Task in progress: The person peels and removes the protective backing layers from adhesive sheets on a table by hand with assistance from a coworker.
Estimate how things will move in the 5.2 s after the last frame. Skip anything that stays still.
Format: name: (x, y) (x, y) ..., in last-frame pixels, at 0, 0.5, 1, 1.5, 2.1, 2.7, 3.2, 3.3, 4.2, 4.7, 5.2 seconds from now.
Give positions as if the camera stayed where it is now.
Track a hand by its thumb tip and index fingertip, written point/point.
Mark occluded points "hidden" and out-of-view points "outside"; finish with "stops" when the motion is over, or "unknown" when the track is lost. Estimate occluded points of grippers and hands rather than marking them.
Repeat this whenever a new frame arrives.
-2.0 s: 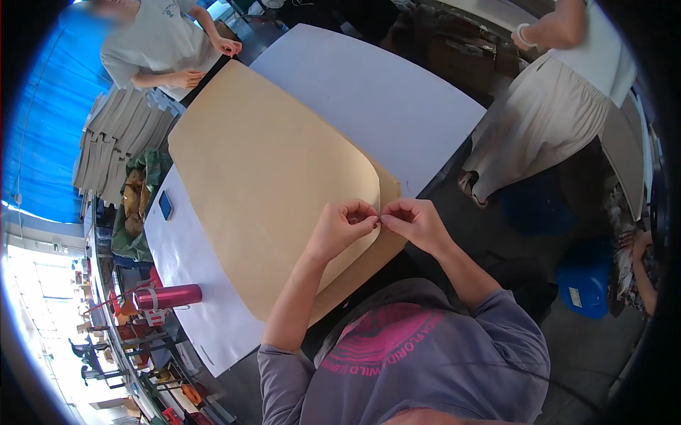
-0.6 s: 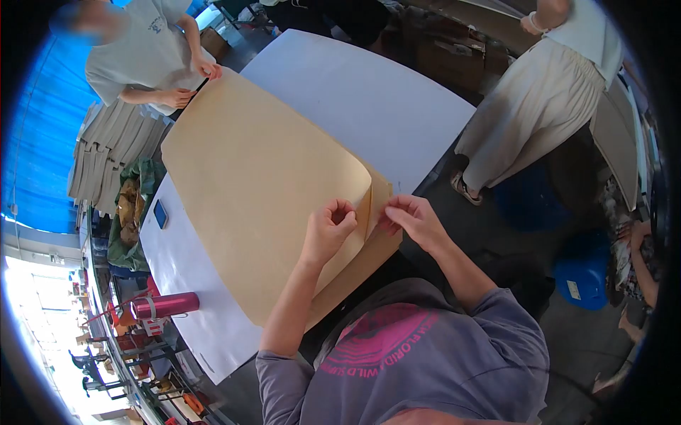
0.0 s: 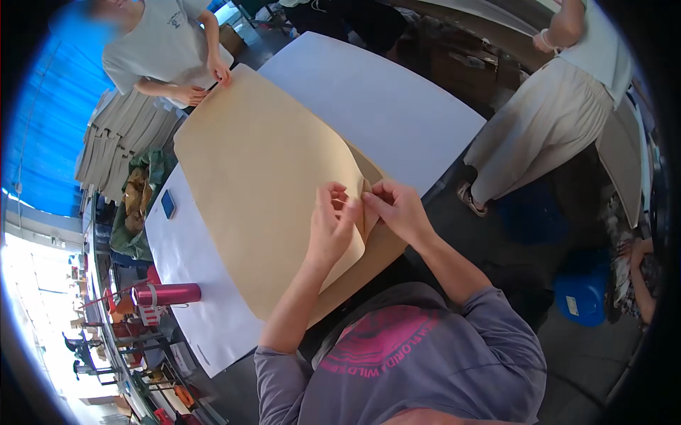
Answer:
beige adhesive sheet: (279, 191) (277, 190) (267, 188) (267, 202) (251, 216) (249, 212) (266, 202) (266, 199) (274, 201) (283, 201) (274, 209)
tan backing paper: (268, 185) (256, 177) (254, 178) (257, 186) (247, 204) stops
left hand: (348, 196)/(345, 194) (272, 175)/(278, 183) (233, 175)/(241, 183) (249, 176)/(251, 178) (310, 278)/(298, 256) (325, 268)/(319, 254) (328, 279)/(319, 254) (329, 281)/(321, 256) (370, 286)/(330, 257) (359, 307)/(340, 295) (333, 314)/(289, 290)
right hand: (366, 195)/(367, 198) (380, 176)/(378, 183) (382, 170)/(370, 183) (345, 232)/(332, 231) (321, 247)/(316, 224) (304, 207)/(296, 179) (369, 201)/(366, 199) (376, 205)/(371, 204) (386, 203)/(377, 206) stops

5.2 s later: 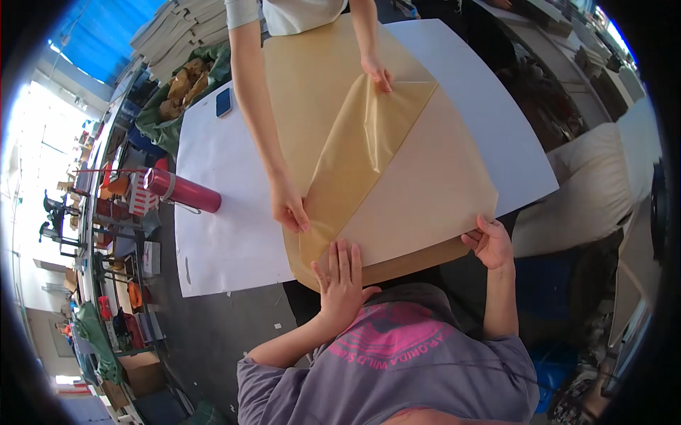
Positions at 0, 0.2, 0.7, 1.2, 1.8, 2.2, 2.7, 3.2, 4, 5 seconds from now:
beige adhesive sheet: (378, 159) (373, 158) (374, 156) (371, 147) (373, 139) (377, 132) (388, 116) (413, 116) (420, 118) (446, 137)
left hand: (379, 290)/(353, 248) (379, 289)/(352, 247) (370, 283)/(353, 247) (374, 292)/(358, 256) (378, 294)/(361, 258) (382, 294)/(366, 258) (388, 290)/(365, 253) (435, 265)/(429, 229) (451, 268)/(455, 226) (472, 299)/(483, 255)
right hand: (483, 213)/(474, 213) (482, 213)/(473, 213) (482, 213)/(474, 214) (485, 226)/(477, 225) (487, 230)/(480, 229) (491, 233)/(484, 232) (495, 230)/(488, 229) (517, 197)/(512, 196) (519, 197)/(513, 194) (524, 228)/(518, 221)

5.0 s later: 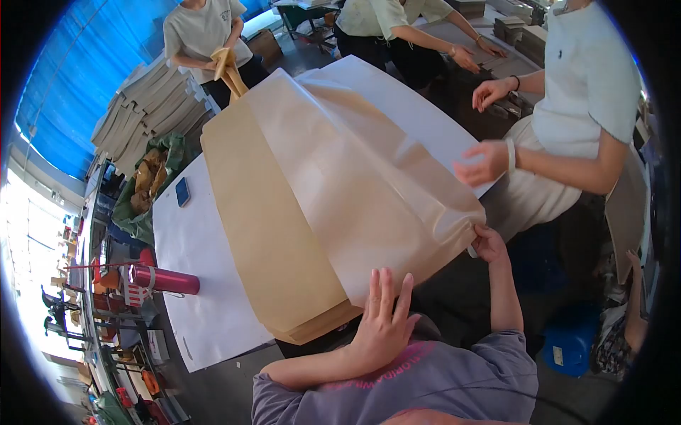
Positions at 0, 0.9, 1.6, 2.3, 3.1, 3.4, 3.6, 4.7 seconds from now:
beige adhesive sheet: (356, 178) (345, 184) (521, 98) (521, 98) (521, 98) (521, 98) (521, 98) hidden
tan backing paper: (261, 212) (261, 212) (261, 212) (303, 211) (320, 201) (325, 200) (324, 201) (314, 204)
left hand: (417, 317)/(407, 277) (358, 281)/(350, 276) (339, 297)/(320, 272) (395, 246)/(399, 235) (400, 246)/(398, 243) (402, 247)/(401, 244) (399, 248)/(398, 245) (397, 250)/(395, 246)
right hand: (477, 226)/(471, 221) (419, 277)/(410, 278) (421, 269)/(412, 276) (427, 254)/(424, 250) (408, 247)/(404, 242) stops

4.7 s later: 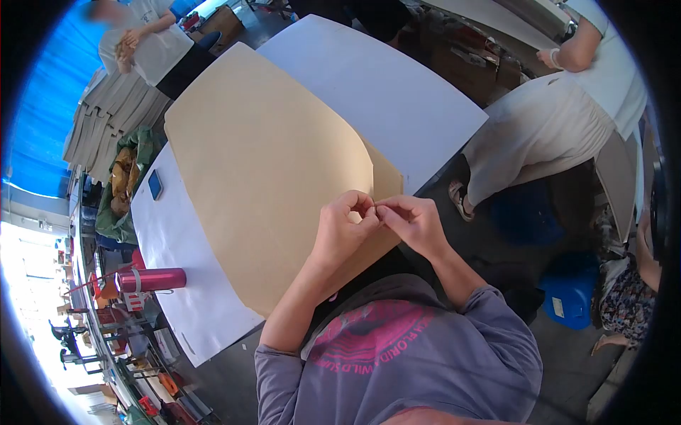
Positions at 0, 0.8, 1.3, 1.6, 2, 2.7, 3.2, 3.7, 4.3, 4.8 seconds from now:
beige adhesive sheet: (275, 178) (276, 179) (277, 180) (282, 178) (269, 180) (271, 177) (267, 183) (266, 179) (257, 186) (271, 179)
tan backing paper: (266, 173) (267, 173) (266, 175) (262, 172) (252, 174) (252, 174) (238, 186) (228, 184) (196, 200) (196, 200)
left hand: (373, 212)/(371, 207) (372, 201)/(365, 201) (361, 188)/(358, 192) (311, 174)/(316, 178) (271, 168)/(290, 165) (257, 154)/(272, 161) (278, 218)/(283, 222) (253, 217)/(245, 204) (329, 268)/(289, 237) (372, 266)/(335, 232)
right hand: (382, 212)/(378, 206) (384, 203)/(381, 205) (380, 175)/(376, 175) (382, 172)/(376, 177) (367, 172)/(358, 177) (372, 162)/(353, 163) (370, 166)/(346, 170) (373, 164)/(347, 168) (377, 157)/(356, 165) (398, 151)/(384, 159)

